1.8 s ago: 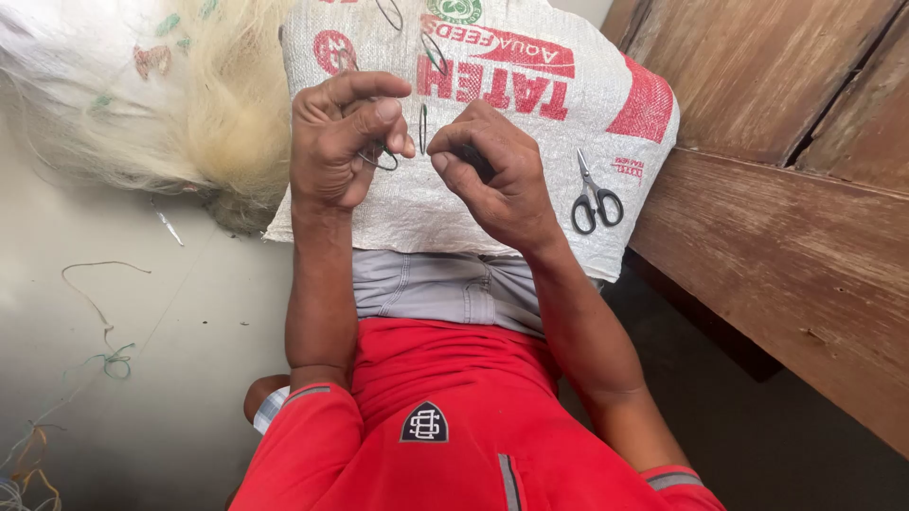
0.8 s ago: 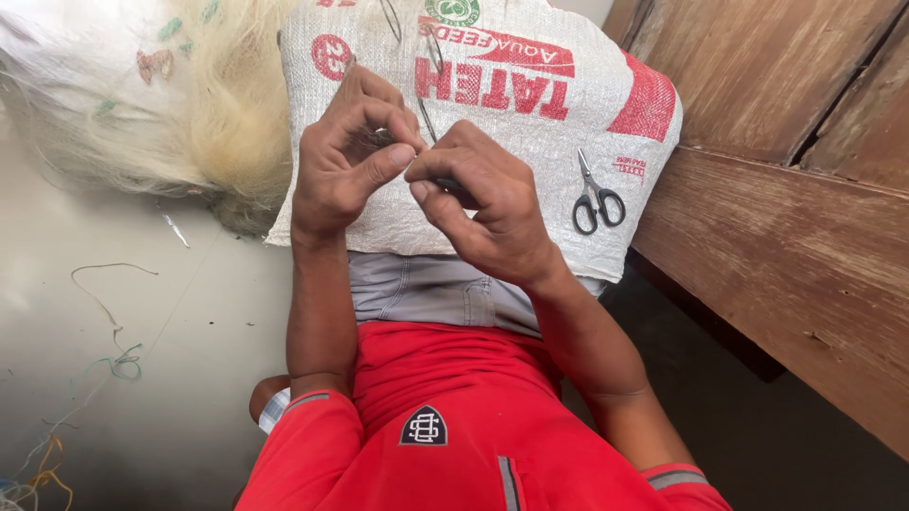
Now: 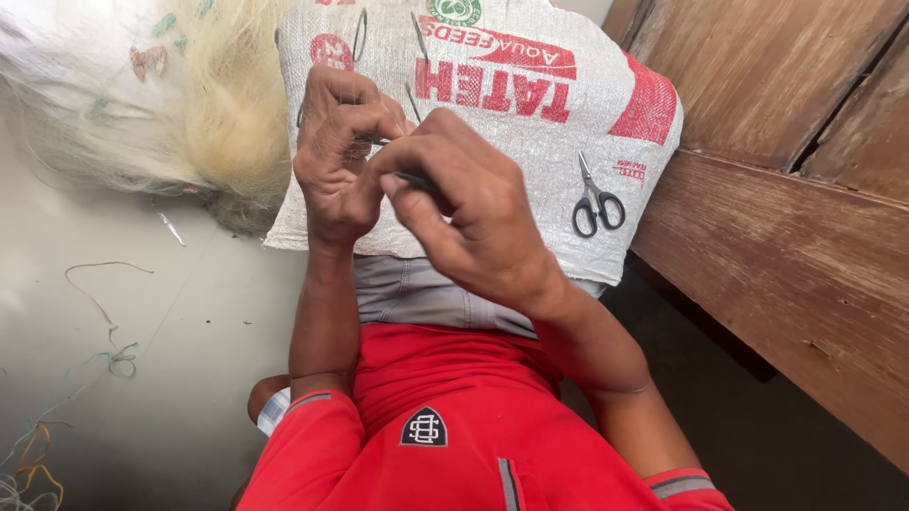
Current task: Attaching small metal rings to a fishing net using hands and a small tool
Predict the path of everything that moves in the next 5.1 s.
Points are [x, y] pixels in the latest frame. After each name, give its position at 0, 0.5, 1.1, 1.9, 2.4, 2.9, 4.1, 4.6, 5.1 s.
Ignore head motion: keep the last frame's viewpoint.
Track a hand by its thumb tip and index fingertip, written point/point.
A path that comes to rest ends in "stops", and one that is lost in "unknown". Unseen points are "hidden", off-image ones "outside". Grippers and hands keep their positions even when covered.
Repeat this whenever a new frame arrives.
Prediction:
black netting needle: [420, 183] [463, 107] [419, 127] [402, 122] [433, 126] [447, 118] [401, 108] [602, 91] [462, 104]
bunch of metal rings on net line: [369, 142] [383, 139] [383, 138] [371, 121] [401, 138] [400, 142] [386, 126] [411, 134] [411, 137]
small metal ring: [413, 104] [421, 106] [420, 97] [432, 88] hidden hidden hidden [457, 105] [447, 120]
left hand: [407, 157]/[403, 138] [368, 126]/[369, 121] [385, 140]/[387, 128] [392, 123]/[401, 120] [393, 126]/[402, 123] [392, 135]/[401, 129] [412, 119]/[426, 106] [419, 113]/[419, 113] [416, 119]/[413, 117]
right hand: [393, 187]/[373, 187] [469, 113]/[444, 85] [430, 137]/[418, 120] [378, 170]/[383, 148] [446, 132]/[435, 118] [430, 126]/[434, 111] [403, 116]/[389, 90] [611, 99]/[615, 62] [453, 105]/[463, 107]

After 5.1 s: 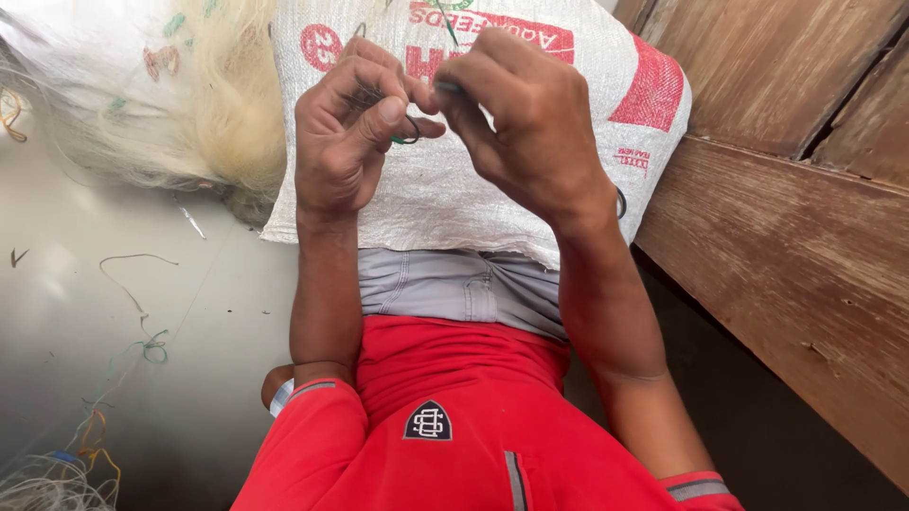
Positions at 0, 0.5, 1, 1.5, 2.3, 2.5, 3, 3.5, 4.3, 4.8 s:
black netting needle: [449, 88] [447, 91] [454, 107] [467, 121] [482, 163] [480, 184] [473, 230] [500, 188] [524, 78] [546, 50]
bunch of metal rings on net line: [398, 125] [386, 130] [388, 130] [388, 127] [381, 144] [383, 152] [390, 172] [392, 163] [444, 67] [442, 62]
small metal ring: [437, 105] [430, 119] hidden hidden [438, 104] [447, 123] [449, 164] [446, 142] [477, 78] [492, 47]
left hand: [402, 105]/[399, 104] [377, 91]/[377, 83] [386, 83]/[392, 73] [379, 99]/[380, 103] [401, 146]/[393, 149] [409, 157]/[397, 160] [421, 193]/[410, 196] [394, 138]/[391, 141] [444, 34]/[437, 41] [457, 15]/[446, 18]
right hand: [440, 90]/[449, 92] [429, 98]/[430, 90] [425, 113]/[422, 109] [425, 122]/[423, 110] [451, 166]/[435, 157] [456, 183]/[440, 176] [456, 224]/[440, 217] [466, 183]/[462, 165] [525, 27]/[514, 8] [521, 42]/[515, 43]

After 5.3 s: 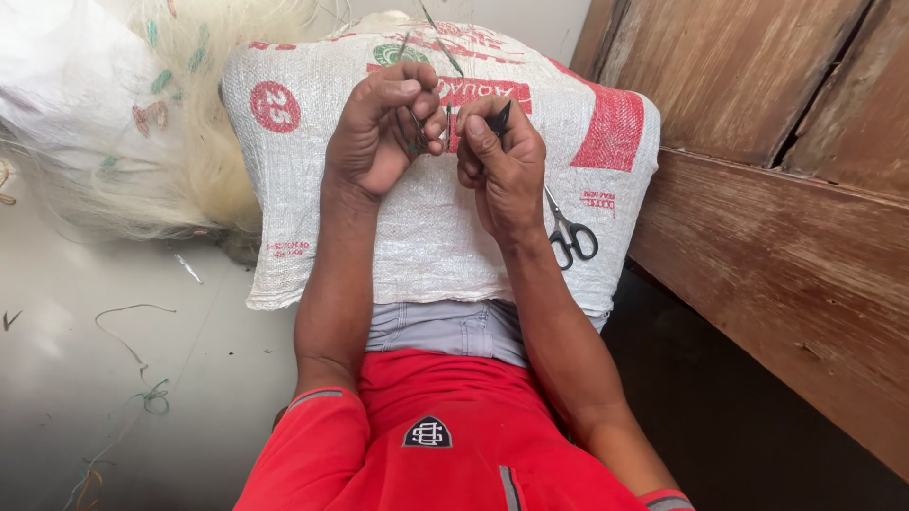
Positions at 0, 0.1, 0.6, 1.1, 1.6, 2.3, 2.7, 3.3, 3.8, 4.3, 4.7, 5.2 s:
black netting needle: [497, 125] [496, 126] [496, 123] [498, 121] [520, 136] [521, 156] [535, 118] [482, 121] [460, 144] [414, 206] [462, 201] [469, 161]
bunch of metal rings on net line: [409, 133] [411, 136] [411, 140] [412, 141] [417, 136] [425, 140] stops
left hand: [413, 86]/[432, 79] [417, 90]/[434, 83] [420, 97]/[424, 88] [422, 101]/[420, 94] [425, 105]/[423, 98] [438, 118]/[439, 108] [442, 122]/[447, 113] [437, 126]/[442, 114] [440, 127]/[444, 121] [423, 126]/[427, 119] [422, 133]/[433, 127] [421, 142]/[429, 135]
right hand: [470, 121]/[468, 120] [468, 125]/[467, 120] [474, 118]/[473, 114] [476, 115]/[475, 108] [517, 119]/[511, 98] [515, 169]/[508, 138] [531, 124]/[521, 105] [501, 117]/[482, 111] [464, 151]/[441, 133] [401, 232]/[396, 233] [470, 186]/[474, 166] [467, 167]/[471, 153]

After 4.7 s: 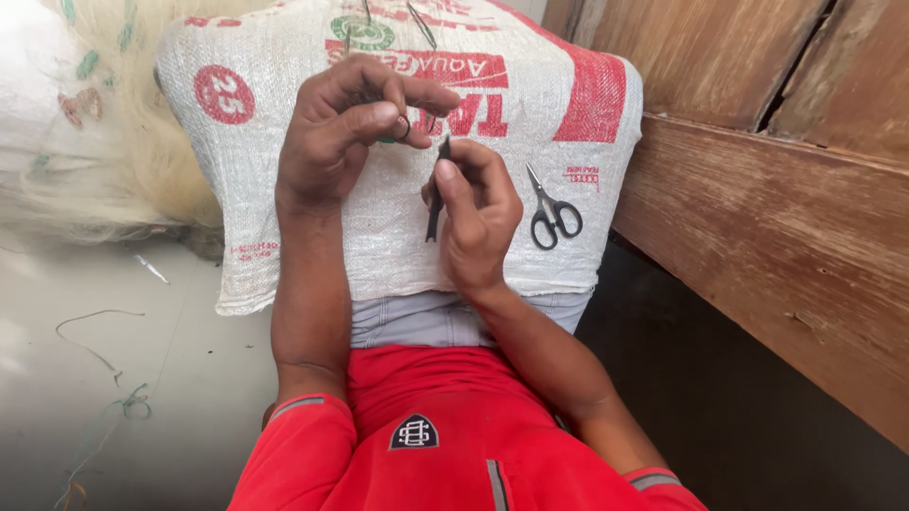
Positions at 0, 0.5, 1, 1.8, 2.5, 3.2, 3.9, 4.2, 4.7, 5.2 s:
black netting needle: [438, 189] [441, 145] [419, 162] [465, 153] [586, 169] [611, 176] [441, 123] [440, 122] [474, 129] [495, 152]
bunch of metal rings on net line: [393, 126] [393, 131] [386, 122] [393, 124] [383, 118] [384, 131] [380, 134] [373, 135] [365, 127] [358, 117]
small metal ring: [430, 122] hidden hidden [433, 116] [433, 113] [434, 110] hidden hidden hidden [411, 103]
left hand: [387, 117]/[399, 109] [387, 127]/[395, 119] [378, 120]/[383, 116] [390, 130]/[394, 122] [389, 128]/[389, 124] [380, 127]/[388, 123] [369, 115]/[387, 108] [368, 104]/[376, 96] [352, 94]/[362, 90] [384, 93]/[359, 91]
right hand: [445, 172]/[447, 149] [439, 151]/[443, 136] [416, 165]/[438, 111] [476, 146]/[474, 103] [608, 175]/[604, 144] [657, 230]/[674, 179] [414, 128]/[404, 96] [405, 115]/[398, 108] [415, 117]/[424, 77] [478, 160]/[474, 102]

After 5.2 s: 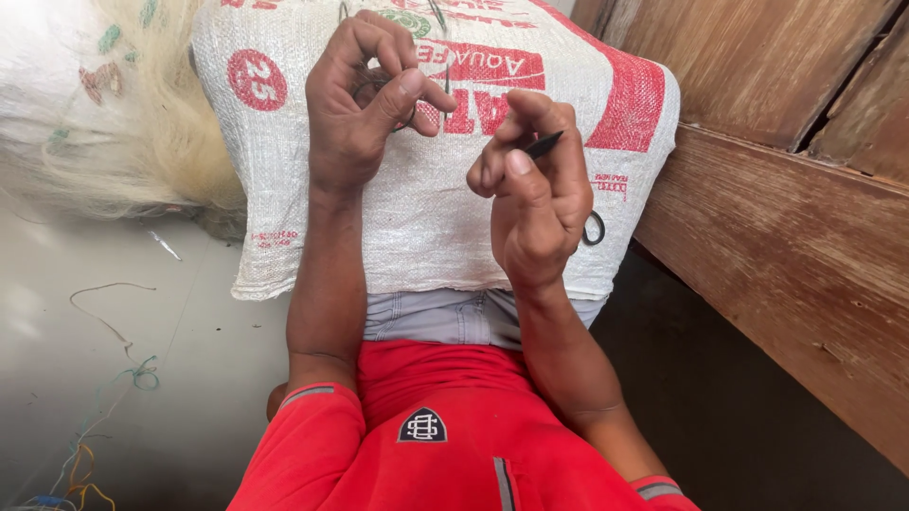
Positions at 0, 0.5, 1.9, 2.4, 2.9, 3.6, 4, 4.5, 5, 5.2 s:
black netting needle: [534, 149] [588, 156] [523, 8] [321, 125] [422, 41] [428, 110] [424, 123] [414, 118] [533, 153] [543, 175]
bunch of metal rings on net line: [391, 102] [390, 121] [390, 124] [388, 136] [387, 148] [382, 155] [382, 156] [382, 150] stops
small metal ring: [447, 91] hidden [446, 113] [443, 116] [441, 120] hidden hidden hidden [447, 134] [447, 133]
left hand: [420, 79]/[393, 75] [427, 100]/[419, 63] [431, 132]/[428, 120] [434, 137]/[439, 116] [396, 111]/[410, 121] [389, 114]/[392, 130] [391, 117]/[390, 132] [400, 105]/[410, 120] [422, 129]/[417, 88] [419, 120]/[416, 111]
right hand: [516, 156]/[517, 94] [579, 164]/[584, 84] outside/[535, 15] [322, 145]/[274, 104] [455, 70]/[411, 32] [442, 102]/[437, 94] [441, 116]/[443, 112] [392, 146]/[387, 148] [539, 175]/[563, 158] [554, 196]/[576, 177]

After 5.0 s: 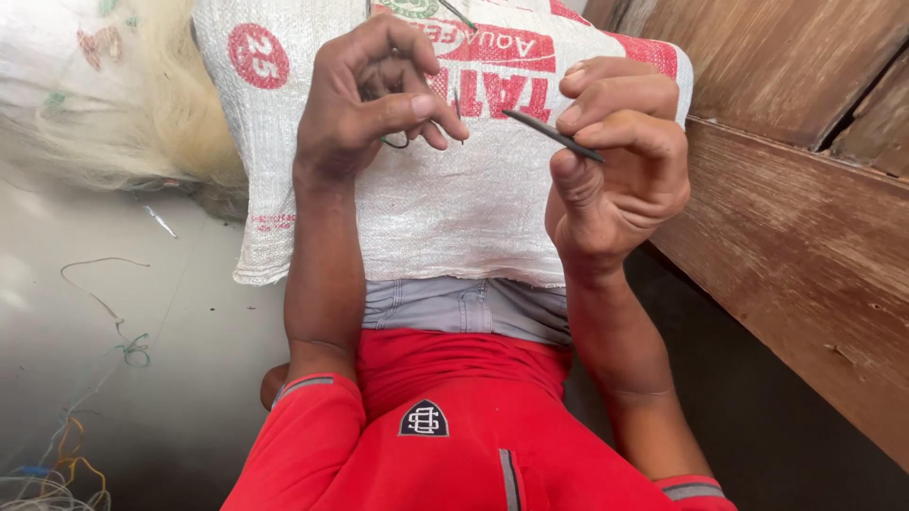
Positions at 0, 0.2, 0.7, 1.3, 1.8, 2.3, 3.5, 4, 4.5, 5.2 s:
black netting needle: [552, 135] [562, 158] [618, 184] [653, 265] [572, 116] [504, 113] [455, 107] [423, 117] [529, 168] [467, 119]
bunch of metal rings on net line: [392, 125] [392, 125] [398, 122] [416, 128] [396, 127] [394, 122] [389, 125] [387, 120] [391, 126] [389, 133]
small metal ring: [459, 116] [459, 115] [465, 114] [478, 122] [463, 115] [461, 109] hidden hidden [461, 113] [454, 121]
left hand: [433, 110]/[430, 67] [430, 101]/[427, 92] [435, 106]/[428, 97] [450, 119]/[440, 114] [426, 104]/[423, 98] [423, 100]/[419, 94] [415, 101]/[420, 92] [419, 100]/[424, 89] [415, 97]/[415, 96] [412, 111]/[416, 106]
right hand: [559, 157]/[584, 140] [574, 180]/[597, 161] [641, 214]/[673, 190] [675, 301]/[718, 300] [568, 109]/[569, 100] [511, 114]/[518, 107] [472, 106]/[464, 104] [400, 122]/[399, 120] [557, 151]/[585, 120] [469, 107]/[468, 116]

